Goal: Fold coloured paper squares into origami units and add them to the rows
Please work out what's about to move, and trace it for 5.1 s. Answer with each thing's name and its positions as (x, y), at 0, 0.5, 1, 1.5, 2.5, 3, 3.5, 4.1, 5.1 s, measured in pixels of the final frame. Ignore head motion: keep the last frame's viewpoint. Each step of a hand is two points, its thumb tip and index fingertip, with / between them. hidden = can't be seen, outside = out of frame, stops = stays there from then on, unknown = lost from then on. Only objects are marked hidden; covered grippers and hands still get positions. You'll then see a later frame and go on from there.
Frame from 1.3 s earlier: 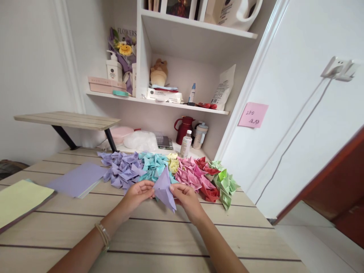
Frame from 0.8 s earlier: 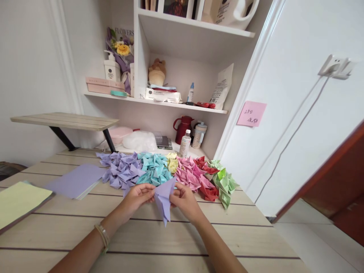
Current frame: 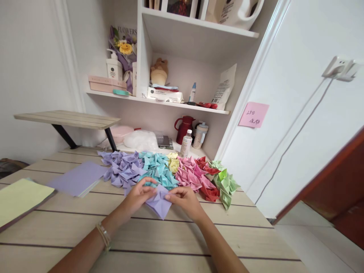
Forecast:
purple origami paper: (161, 203) (163, 193) (159, 191) (160, 190) (159, 194) (160, 187) (157, 187) (160, 192) (162, 195)
left hand: (158, 191)/(157, 185) (157, 189)/(155, 187) (157, 189)/(157, 187) (159, 192)/(158, 188) (162, 198)/(160, 193) (161, 192)/(162, 192) (160, 193)/(160, 192) (160, 192)/(160, 190) (158, 191)/(158, 194)
right hand: (167, 199)/(166, 199) (172, 189)/(171, 188) (168, 193)/(164, 187) (165, 195)/(163, 190) (166, 201)/(162, 201) (165, 196)/(163, 189) (163, 196)/(160, 188) (166, 192)/(162, 186) (169, 193)/(168, 189)

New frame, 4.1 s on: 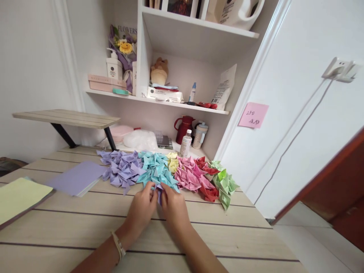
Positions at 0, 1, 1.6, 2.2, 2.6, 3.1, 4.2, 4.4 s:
right hand: (165, 192)/(161, 185) (168, 193)/(167, 189) (165, 193)/(167, 180) (166, 189)/(164, 192) (165, 192)/(164, 190) (163, 196)/(163, 189) (165, 191)/(167, 187) (165, 193)/(163, 190)

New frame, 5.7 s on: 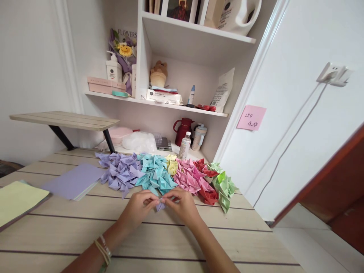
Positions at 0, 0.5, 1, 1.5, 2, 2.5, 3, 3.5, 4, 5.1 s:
purple origami paper: (160, 204) (155, 206) (160, 198) (158, 194) (157, 169) hidden hidden hidden hidden hidden
yellow origami paper: (16, 201) (16, 201) (16, 201) (16, 201) (16, 201) (16, 201) outside (84, 199) (161, 184) (153, 184)
left hand: (160, 201)/(161, 207) (158, 195)/(158, 201) (161, 199)/(161, 191) (155, 191)/(153, 190) (153, 187)/(157, 190) (156, 190)/(158, 195) (155, 194)/(158, 197) (157, 195)/(158, 198) unknown
right hand: (163, 200)/(162, 200) (161, 208)/(159, 209) (166, 199)/(164, 198) (163, 196)/(164, 194) (163, 174)/(162, 175) (54, 207)/(56, 188) (12, 222)/(9, 223) unknown

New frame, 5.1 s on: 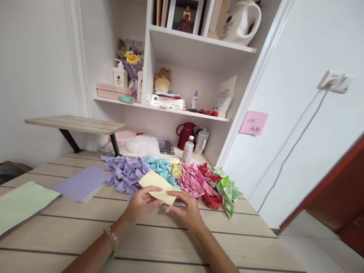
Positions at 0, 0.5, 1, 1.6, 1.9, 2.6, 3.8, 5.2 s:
yellow origami paper: (159, 187) (158, 184) (162, 186) (165, 185) (165, 193) (167, 199) (162, 209) (164, 205)
left hand: (162, 202)/(162, 191) (161, 194)/(155, 180) (161, 193)/(163, 196) (162, 197)/(162, 188) (161, 192)/(158, 183) (163, 197)/(165, 196) (161, 196)/(158, 196) (161, 194)/(159, 193)
right hand: (166, 211)/(168, 193) (170, 201)/(175, 198) (171, 199)/(173, 188) (175, 196)/(175, 194) (177, 193)/(175, 188) (172, 197)/(169, 194) (170, 206)/(169, 202) (169, 203)/(167, 196)

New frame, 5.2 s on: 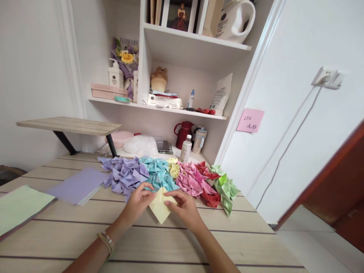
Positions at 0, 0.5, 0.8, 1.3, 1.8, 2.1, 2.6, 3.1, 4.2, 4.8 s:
yellow origami paper: (162, 206) (161, 198) (163, 200) (163, 190) (165, 194) (164, 196) (157, 194) (159, 192) (158, 193) (161, 197)
left hand: (158, 194)/(156, 193) (161, 200)/(161, 200) (159, 196)/(163, 207) (156, 191)/(160, 194) (158, 194)/(159, 190) (158, 195)/(156, 194) (158, 195)/(155, 190) (161, 198)/(161, 194) (160, 198)/(162, 191) (166, 204)/(167, 201)
right hand: (166, 203)/(164, 196) (168, 201)/(163, 197) (170, 197)/(168, 196) (171, 196)/(170, 196) (175, 199)/(170, 192) (175, 200)/(168, 190) (166, 199)/(164, 198) (163, 202)/(160, 199) (165, 200)/(162, 198) (167, 205)/(161, 194)

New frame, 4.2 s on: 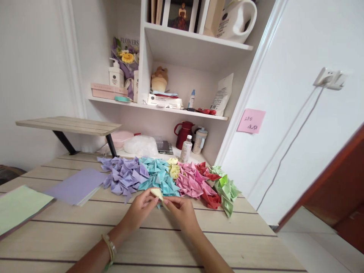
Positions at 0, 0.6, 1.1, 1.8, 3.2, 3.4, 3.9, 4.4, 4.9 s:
yellow origami paper: (158, 194) (161, 198) (162, 201) (164, 202) (162, 197) (162, 199) (160, 198) (165, 200) (165, 206)
left hand: (160, 199)/(162, 192) (165, 206)/(166, 202) (159, 199)/(159, 194) (160, 198)/(158, 195) (162, 205)/(161, 193) (161, 203)/(162, 202) (161, 201)/(163, 197) (162, 200)/(159, 196) (163, 203)/(164, 205)
right hand: (165, 201)/(161, 199) (167, 207)/(160, 195) (167, 200)/(164, 198) (169, 196)/(169, 196) (166, 205)/(166, 194) (165, 204)/(163, 195) (166, 203)/(161, 197) (170, 200)/(169, 198) (168, 201)/(165, 201)

